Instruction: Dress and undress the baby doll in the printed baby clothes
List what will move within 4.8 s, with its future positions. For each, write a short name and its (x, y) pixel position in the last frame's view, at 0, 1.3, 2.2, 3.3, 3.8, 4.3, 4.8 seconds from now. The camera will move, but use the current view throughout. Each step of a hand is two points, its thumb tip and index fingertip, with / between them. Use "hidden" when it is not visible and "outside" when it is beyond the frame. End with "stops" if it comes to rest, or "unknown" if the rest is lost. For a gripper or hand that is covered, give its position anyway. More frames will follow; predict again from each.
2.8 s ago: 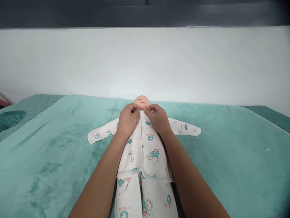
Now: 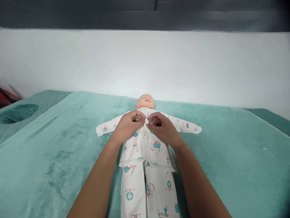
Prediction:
left hand: (145, 121)/(146, 120) (147, 136)/(144, 139) (149, 134)/(149, 134) (146, 139)/(147, 134) (143, 139)/(146, 134) (148, 137)/(148, 133) (139, 117)/(139, 120)
right hand: (148, 125)/(149, 122) (150, 137)/(155, 142) (148, 134)/(150, 143) (147, 140)/(150, 137) (148, 137)/(151, 135) (148, 137)/(150, 135) (153, 126)/(154, 130)

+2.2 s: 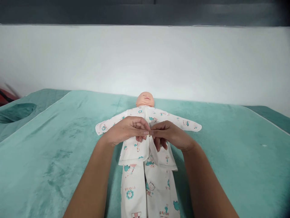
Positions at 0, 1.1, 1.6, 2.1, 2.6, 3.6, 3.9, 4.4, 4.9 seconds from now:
white baby shirt with teal print: (147, 137) (147, 138) (147, 138) (147, 137) (146, 136) (147, 132) (147, 131) (152, 134) (152, 134)
left hand: (150, 132)/(150, 132) (146, 137)/(148, 132) (143, 137)/(147, 132) (148, 135)/(149, 131) (139, 115)/(139, 118) (101, 129)/(99, 125) (96, 127)/(97, 122) (97, 141)/(97, 134) outside
right hand: (149, 132)/(151, 141) (147, 139)/(151, 135) (149, 135)/(151, 133) (148, 135)/(151, 133) (154, 124)/(155, 128) (191, 125)/(192, 121) (194, 125)/(192, 124) (179, 150)/(178, 151) outside

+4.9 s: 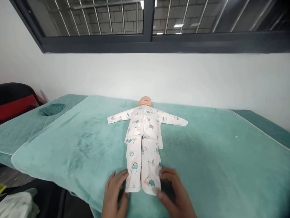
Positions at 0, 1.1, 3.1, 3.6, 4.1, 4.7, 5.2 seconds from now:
crumpled cream baby garment with green print: (18, 206) (18, 206) hidden (152, 134) (202, 137) (202, 141) (202, 141)
left hand: (124, 187)/(128, 173) (139, 125)/(136, 119) unknown
right hand: (159, 185)/(161, 176) (158, 124)/(156, 120) unknown

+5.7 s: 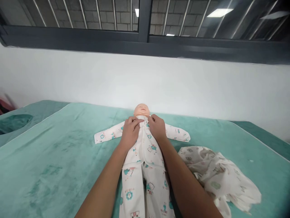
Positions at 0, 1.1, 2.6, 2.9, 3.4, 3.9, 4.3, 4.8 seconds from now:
white baby shirt with teal print: (143, 141) (145, 138) (145, 136) (147, 141) (145, 141) (147, 140) (151, 136) (147, 139)
left hand: (137, 124)/(144, 121) (138, 128)/(144, 126) (144, 137)/(147, 139) (145, 137)/(146, 140) (144, 136)/(147, 140) (146, 137)/(147, 138) (139, 136)/(142, 130) (122, 132)/(121, 127)
right hand: (150, 118)/(152, 124) (149, 131)/(151, 134) (145, 144)/(147, 146) (149, 144)/(152, 148) (148, 140)/(149, 144) (150, 137)/(151, 140) (159, 133)/(160, 137) (172, 147)/(172, 146)

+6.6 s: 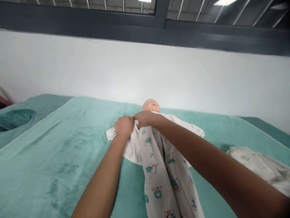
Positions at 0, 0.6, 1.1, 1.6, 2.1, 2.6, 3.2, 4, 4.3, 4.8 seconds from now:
baby doll: (151, 107) (163, 103) (164, 105) (162, 108) (164, 108) (162, 108) (160, 106) (156, 105) (160, 108) (157, 119)
white baby shirt with teal print: (133, 143) (139, 146) (140, 151) (139, 147) (137, 148) (200, 149) (197, 143) (191, 142) (194, 144) (209, 158)
white baby pants with teal print: (163, 170) (163, 170) (163, 170) (163, 170) (163, 170) (163, 170) (163, 170) (163, 170) (163, 170) (164, 176)
left hand: (131, 117)/(130, 123) (127, 120)/(126, 125) (126, 127)/(123, 116) unknown
right hand: (139, 126)/(135, 125) (148, 119)/(142, 115) (148, 119)/(142, 113) (179, 124)/(176, 119) (185, 129)/(180, 121) (181, 125)/(179, 120) (190, 125)/(185, 120) (194, 125)/(190, 121) (197, 122)/(197, 118) (168, 129)/(167, 124)

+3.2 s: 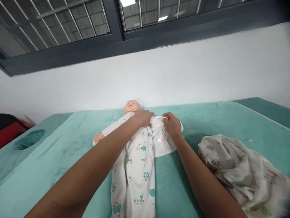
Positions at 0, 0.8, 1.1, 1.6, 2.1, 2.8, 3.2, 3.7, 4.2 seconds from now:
baby doll: (131, 108) (122, 109) (128, 111) (119, 122) stops
white baby shirt with teal print: (162, 136) (159, 136) (161, 138) (154, 148) stops
white baby pants with teal print: (135, 167) (135, 167) (135, 167) (130, 169) (128, 183) (128, 192) (128, 194) (128, 205) (130, 217)
left hand: (147, 124)/(151, 119) (140, 119)/(143, 116) (148, 122)/(149, 118) (117, 131)/(117, 130) (119, 142)/(115, 141) (113, 166)/(112, 159) (114, 158)/(111, 156) (111, 179)/(111, 177) outside/(113, 194)
right hand: (166, 120)/(163, 116) (170, 120)/(167, 116) (171, 116)/(172, 113) (139, 128)/(140, 123) (139, 133)/(144, 135) (140, 161)/(142, 154) (141, 152)/(147, 154) (144, 173)/(149, 180) outside/(142, 193)

